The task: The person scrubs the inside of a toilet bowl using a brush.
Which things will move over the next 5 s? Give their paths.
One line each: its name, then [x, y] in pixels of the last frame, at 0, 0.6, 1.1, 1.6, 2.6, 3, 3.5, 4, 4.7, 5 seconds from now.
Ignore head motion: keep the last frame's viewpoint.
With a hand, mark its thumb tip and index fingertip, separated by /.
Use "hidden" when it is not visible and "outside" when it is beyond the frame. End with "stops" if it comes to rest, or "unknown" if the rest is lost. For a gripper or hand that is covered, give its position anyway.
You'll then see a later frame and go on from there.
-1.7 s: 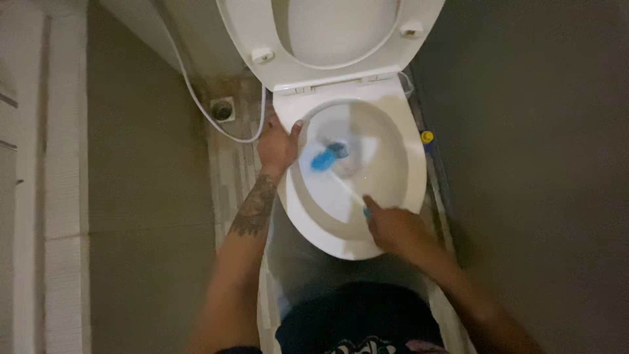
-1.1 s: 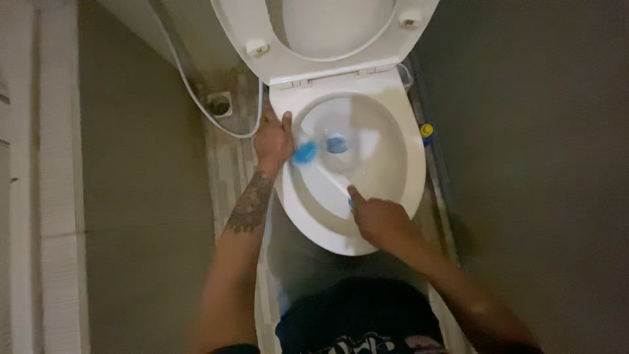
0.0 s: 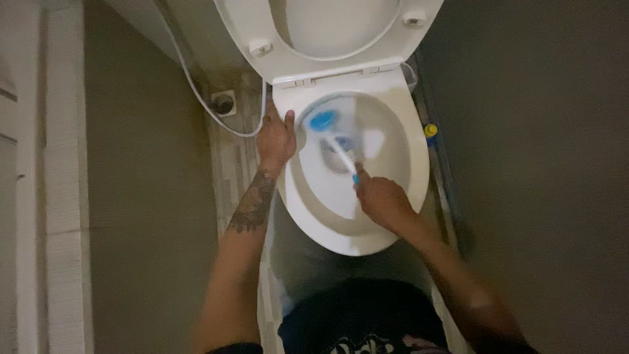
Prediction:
blue and white toilet brush: [342, 154] [415, 159] [405, 205] [381, 215] [383, 195] [369, 197] [352, 190] [333, 185] [345, 157] [332, 187]
right hand: [357, 190]/[361, 164] [423, 206]/[415, 187] [441, 215]/[449, 229] [436, 236]/[416, 217] [433, 230]/[407, 197] [411, 225]/[391, 194] [388, 221]/[375, 191] [367, 217]/[358, 189] [363, 196]/[362, 170] [359, 223]/[356, 195]

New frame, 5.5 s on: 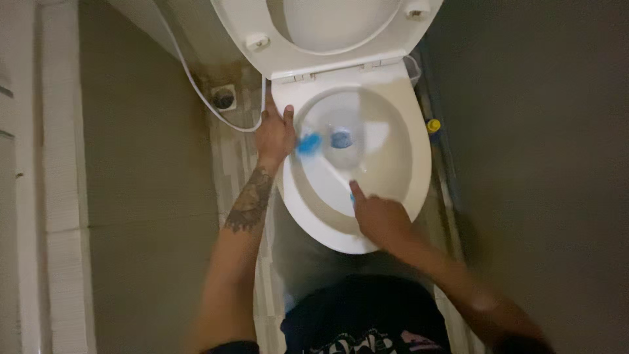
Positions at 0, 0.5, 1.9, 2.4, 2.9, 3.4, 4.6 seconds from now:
blue and white toilet brush: [334, 173] [334, 168] [365, 215] [343, 194] [346, 178] [406, 111] [375, 190]
right hand: [362, 211]/[355, 182] [354, 203]/[355, 175] [396, 232]/[378, 207] [374, 224]/[365, 196] [378, 203]/[370, 181] [408, 133]/[420, 135] [413, 214]/[401, 191]

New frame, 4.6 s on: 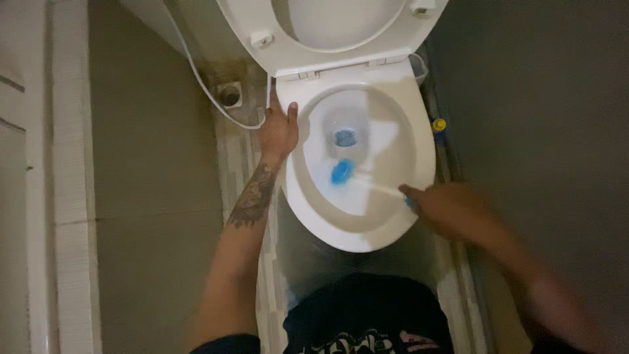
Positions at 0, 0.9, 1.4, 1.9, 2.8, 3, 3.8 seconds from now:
blue and white toilet brush: [377, 188] [340, 201] [345, 196] [337, 181] [358, 138] [337, 169] [339, 156]
left hand: [293, 107]/[268, 86] [293, 116]/[269, 96] [295, 113]/[274, 97] [295, 119]/[276, 100] [293, 125]/[277, 105] stops
right hand: [415, 212]/[403, 189] [374, 236]/[360, 205] [379, 230]/[368, 200] [358, 220]/[356, 189] [370, 178]/[376, 155] [356, 204]/[358, 177] [352, 196]/[356, 170]

